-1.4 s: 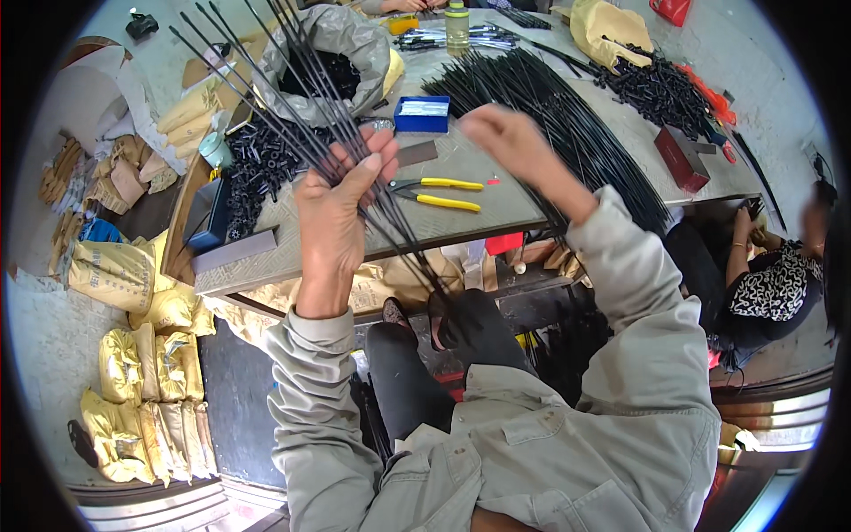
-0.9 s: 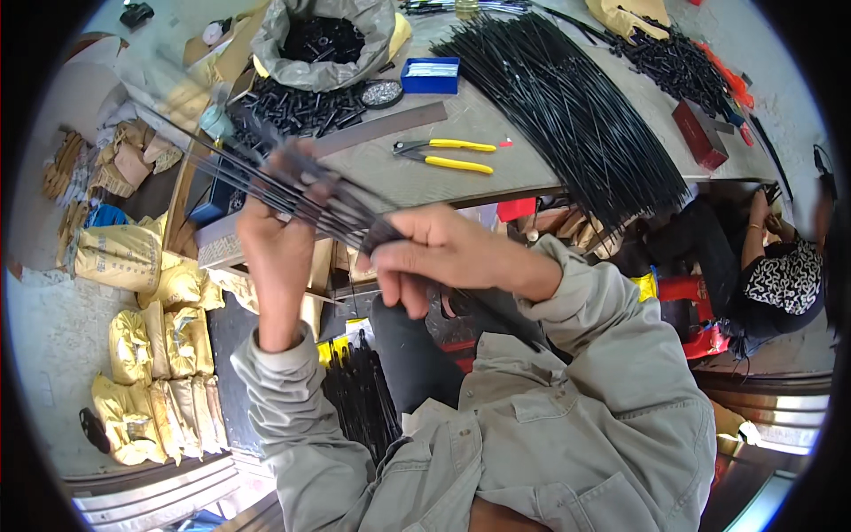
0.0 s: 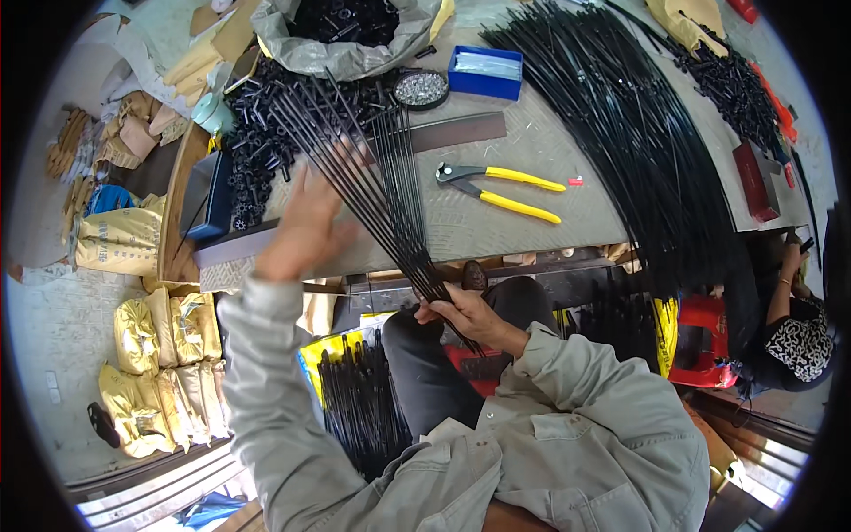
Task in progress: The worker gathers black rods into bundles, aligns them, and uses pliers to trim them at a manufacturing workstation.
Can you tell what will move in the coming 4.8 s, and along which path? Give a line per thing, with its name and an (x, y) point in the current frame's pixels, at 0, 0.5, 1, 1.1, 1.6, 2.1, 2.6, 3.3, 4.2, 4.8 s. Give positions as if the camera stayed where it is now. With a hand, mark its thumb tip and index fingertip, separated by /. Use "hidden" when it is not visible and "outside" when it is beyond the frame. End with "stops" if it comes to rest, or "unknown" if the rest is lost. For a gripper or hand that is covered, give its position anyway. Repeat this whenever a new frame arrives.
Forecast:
bundle of black rods: (396, 237) (409, 249) (413, 235) stops
left hand: (359, 221)/(356, 160) (422, 278)/(424, 215) (426, 269)/(428, 208) (421, 264)/(425, 206) (412, 254)/(420, 198) (387, 244)/(416, 199) (395, 246)/(415, 199) (431, 265)/(423, 200) unknown
right hand: (432, 307)/(421, 304) (459, 288)/(450, 272) (481, 57)/(482, 56) (485, 61)/(485, 61) (434, 105)/(426, 102) (443, 109)/(431, 106) (440, 108)/(427, 106) (442, 103)/(431, 102) (440, 103)/(429, 105) (427, 108)/(421, 108)

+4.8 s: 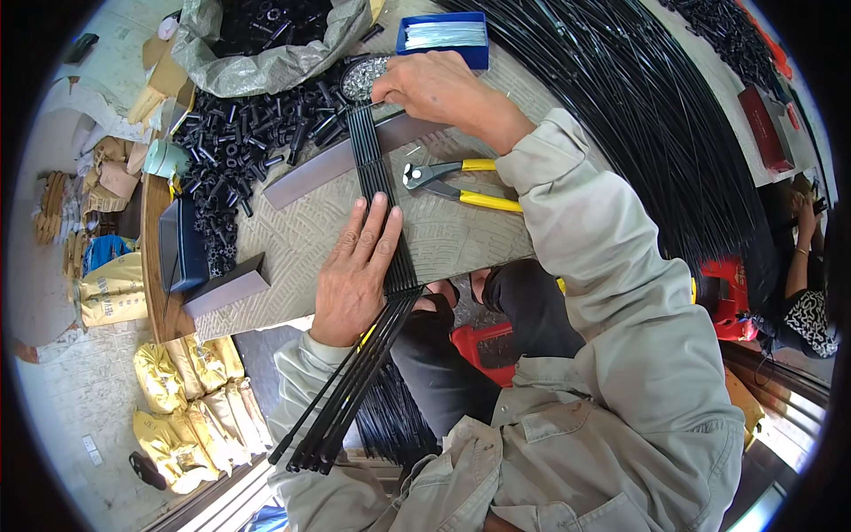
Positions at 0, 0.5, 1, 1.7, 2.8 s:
bundle of black rods: (394, 249) (393, 252) (394, 253) (403, 272) (401, 273)
thin silver wire: hidden hidden hidden (431, 21) (380, 120)
left hand: (419, 277)/(397, 209) (427, 293)/(388, 209) (429, 291)/(400, 214) (446, 315)/(401, 233) (444, 312)/(400, 233)
right hand: (393, 96)/(387, 97) (386, 97)/(381, 98) (396, 94)/(395, 93) (443, 22)/(437, 18) (411, 100)/(390, 104)

